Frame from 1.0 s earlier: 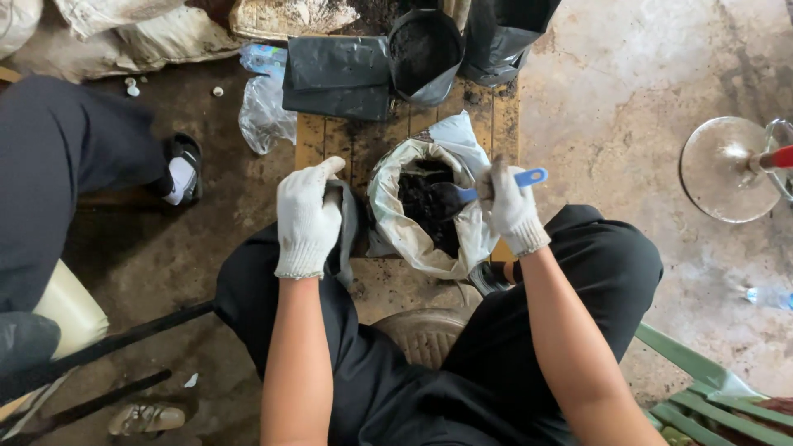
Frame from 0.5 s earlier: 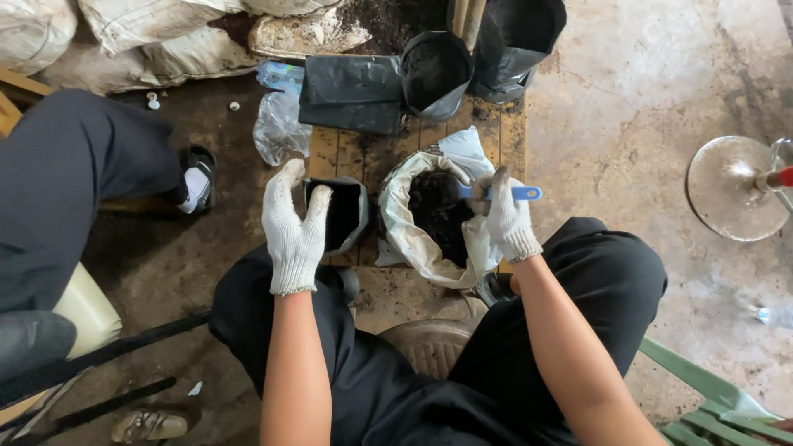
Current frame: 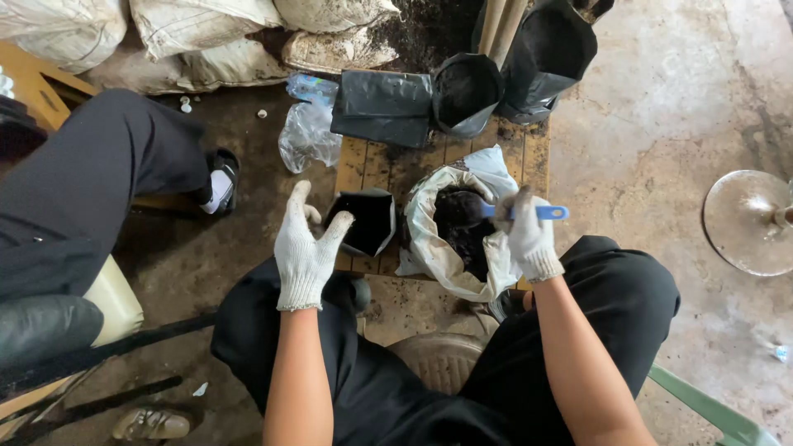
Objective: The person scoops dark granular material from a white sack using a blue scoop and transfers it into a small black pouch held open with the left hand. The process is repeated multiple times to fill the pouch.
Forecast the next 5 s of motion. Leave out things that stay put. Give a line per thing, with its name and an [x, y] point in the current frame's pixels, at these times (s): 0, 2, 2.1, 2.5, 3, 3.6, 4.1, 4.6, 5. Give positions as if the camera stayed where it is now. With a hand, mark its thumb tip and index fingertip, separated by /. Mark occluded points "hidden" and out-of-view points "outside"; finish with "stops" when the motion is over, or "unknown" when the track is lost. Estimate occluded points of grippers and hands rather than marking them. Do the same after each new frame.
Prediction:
blue scoop: [496, 212] [391, 247] [385, 243] [382, 241] [383, 244] [401, 248] [385, 243] [411, 220] [524, 202]
left hand: [345, 213]/[305, 183] [310, 216]/[316, 186] [306, 215]/[313, 189] [316, 196]/[310, 179] [329, 200]/[327, 185] [333, 202]/[328, 187] [314, 204]/[319, 182] [315, 215]/[309, 191] [316, 225]/[307, 190]
right hand: [524, 184]/[498, 212] [391, 263]/[385, 241] [390, 261]/[387, 241] [384, 260]/[383, 243] [382, 265]/[379, 251] [392, 251]/[387, 243] [385, 247]/[383, 243] [430, 213]/[419, 218] [587, 174]/[535, 190]

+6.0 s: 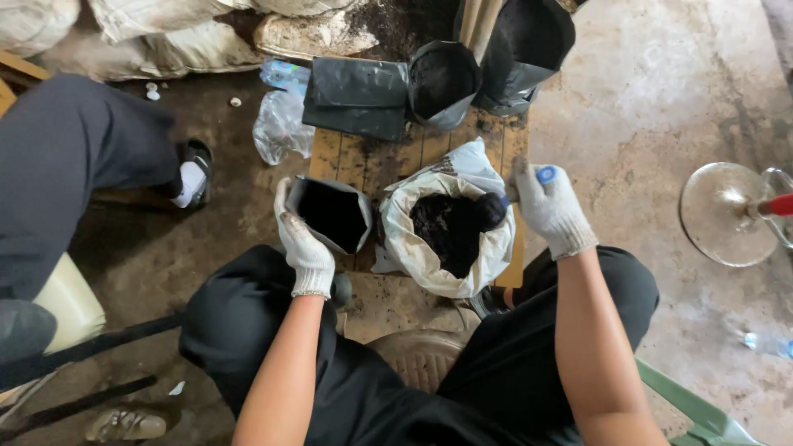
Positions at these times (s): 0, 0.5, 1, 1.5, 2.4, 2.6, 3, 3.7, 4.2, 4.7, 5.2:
blue scoop: [512, 198] [510, 207] [491, 211] [497, 201] [493, 222] [492, 224] [499, 217] [470, 215] [449, 215] [454, 221] [448, 218]
left hand: [287, 213]/[279, 182] [280, 212]/[284, 181] [285, 191]/[281, 182] [280, 203]/[281, 179] [283, 202]/[289, 178] [293, 189]/[285, 182] [283, 199]/[280, 180] [278, 205]/[283, 180] stops
right hand: [514, 163]/[510, 200] [536, 168]/[523, 197] [525, 169]/[501, 197] [537, 166]/[506, 198] [525, 182]/[500, 209] [522, 184]/[495, 213] [516, 193]/[489, 221] [483, 220]/[465, 228] [470, 209]/[440, 221] [472, 207]/[447, 231] [474, 208]/[443, 226]

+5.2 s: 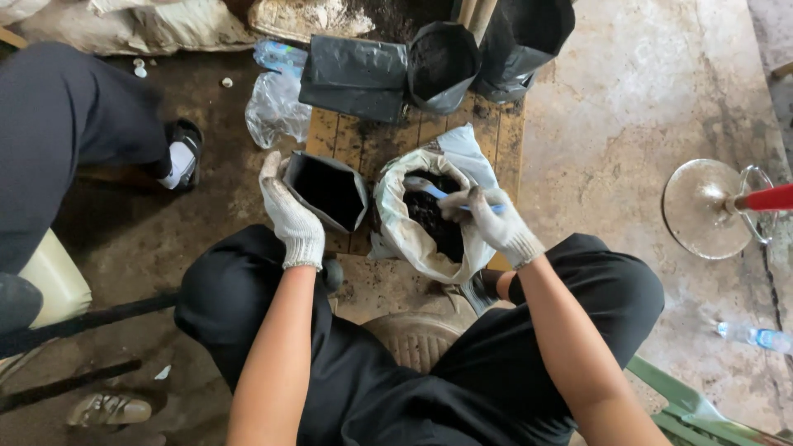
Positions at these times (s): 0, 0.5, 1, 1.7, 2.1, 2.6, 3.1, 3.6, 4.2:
blue scoop: [446, 197] [459, 195] [466, 200] [465, 199] [451, 206] [462, 203] [480, 208] [508, 203] [527, 188]
white sack of dark soil: [436, 208] [436, 208] [436, 208] [436, 208] [436, 208] [436, 208] [436, 208] [441, 210] [466, 200]
left hand: [272, 180]/[281, 153] [275, 182]/[283, 157] [264, 181]/[273, 157] [258, 177]/[268, 156] [259, 178]/[269, 155] [258, 183]/[268, 159] [398, 215]/[371, 147] [423, 148]/[420, 154] [459, 150]/[457, 132]
right hand: [472, 187]/[441, 206] [483, 172]/[454, 195] [479, 186]/[476, 209] [477, 188]/[474, 210] [464, 192]/[463, 215] [477, 192]/[477, 216] [494, 203]/[487, 214] [512, 208]/[501, 202] [527, 186]/[524, 182]

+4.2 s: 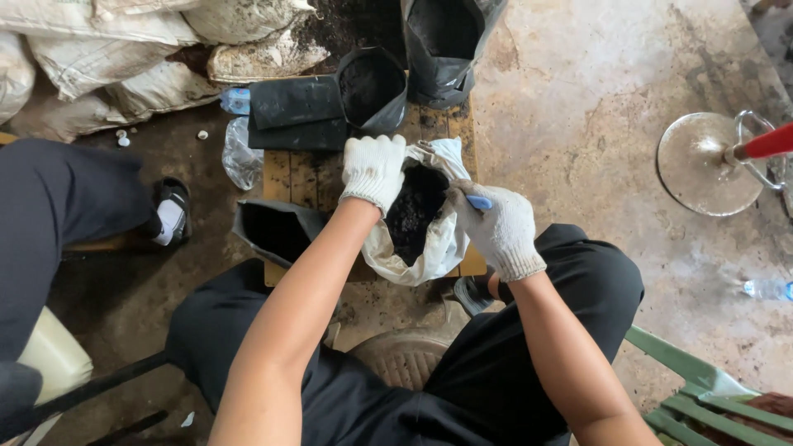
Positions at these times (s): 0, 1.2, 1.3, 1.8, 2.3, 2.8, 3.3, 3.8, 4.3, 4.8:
blue scoop: [461, 195] [405, 206] [405, 197] [404, 189] [401, 197] [405, 198] [401, 199] [376, 209] [401, 198] [396, 207]
white sack of dark soil: [415, 213] [369, 235] stops
left hand: [400, 165]/[395, 149] [214, 236]/[188, 224] [213, 230]/[191, 220] [203, 225]/[200, 214] [210, 228]/[206, 215] [201, 239]/[201, 218] stops
right hand: [460, 193]/[457, 189] [407, 223]/[401, 211] [414, 214]/[411, 207] [410, 189]/[407, 189] [409, 197]/[400, 195] [414, 190]/[406, 196] [415, 188]/[409, 208] [391, 198]/[383, 219] [417, 186]/[407, 209] [410, 193]/[408, 217]

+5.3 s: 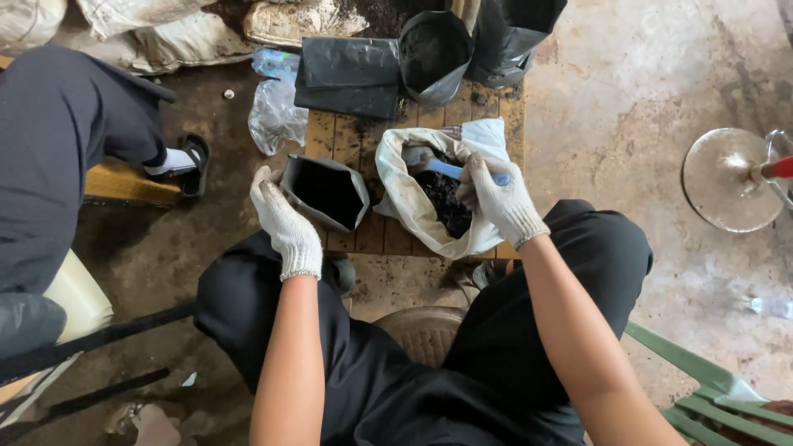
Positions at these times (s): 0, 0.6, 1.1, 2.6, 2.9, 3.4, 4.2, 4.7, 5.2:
blue scoop: [454, 171] [468, 175] [448, 169] [468, 180] [495, 189] [503, 175] [520, 162] [529, 156] [487, 192]
white sack of dark soil: [440, 188] [440, 188] [440, 188] [440, 188] [440, 188] [473, 203] [465, 189] [468, 178] [462, 185]
left hand: [260, 178]/[266, 167] [264, 177]/[269, 162] [270, 169]/[273, 156] [268, 176]/[257, 161] [312, 199]/[295, 162] [437, 176]/[423, 133] [424, 140]/[430, 116] [479, 230]/[478, 193] [463, 237]/[464, 209]
right hand: [471, 156]/[463, 181] [474, 186]/[468, 178] [457, 170]/[448, 167] [479, 174]/[470, 181] [511, 183]/[497, 183] [509, 169]/[502, 168] [523, 161]/[518, 160] [535, 139]/[532, 160] [497, 191]/[487, 195]

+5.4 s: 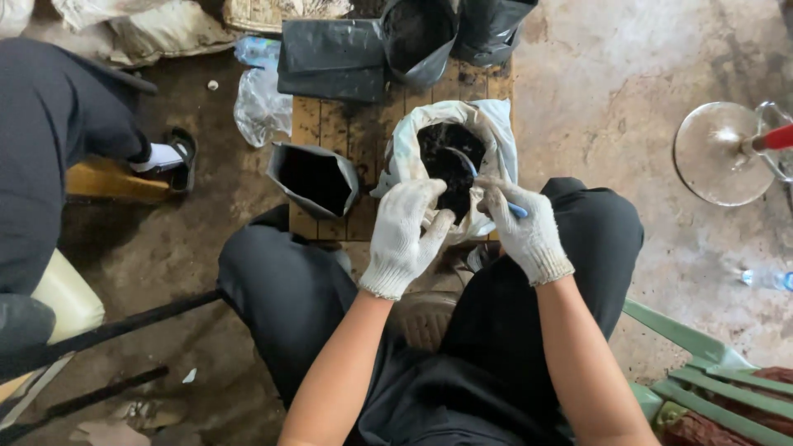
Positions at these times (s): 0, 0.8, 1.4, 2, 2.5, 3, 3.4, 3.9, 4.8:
blue scoop: [482, 182] [506, 205] [507, 210] [483, 196] [519, 187] [453, 209] [362, 235] [369, 229] [362, 226]
small black pouch: [312, 180] [312, 180] [312, 180] [312, 180] [323, 184] [340, 180] [329, 196] [331, 193] [327, 198]
left hand: [454, 212]/[445, 183] [453, 227]/[446, 195] [366, 205]/[348, 206] [253, 206]/[237, 192] [263, 164]/[274, 156] [298, 209]/[286, 189] [281, 193]/[275, 180] [289, 219]/[280, 189] [294, 190]/[297, 167]
right hand: [491, 193]/[477, 182] [526, 207]/[500, 191] [541, 211]/[508, 197] [520, 176]/[497, 181] [580, 188]/[531, 178] [524, 209]/[467, 198] [368, 252]/[350, 240] [378, 245]/[363, 227] [372, 227]/[362, 219]

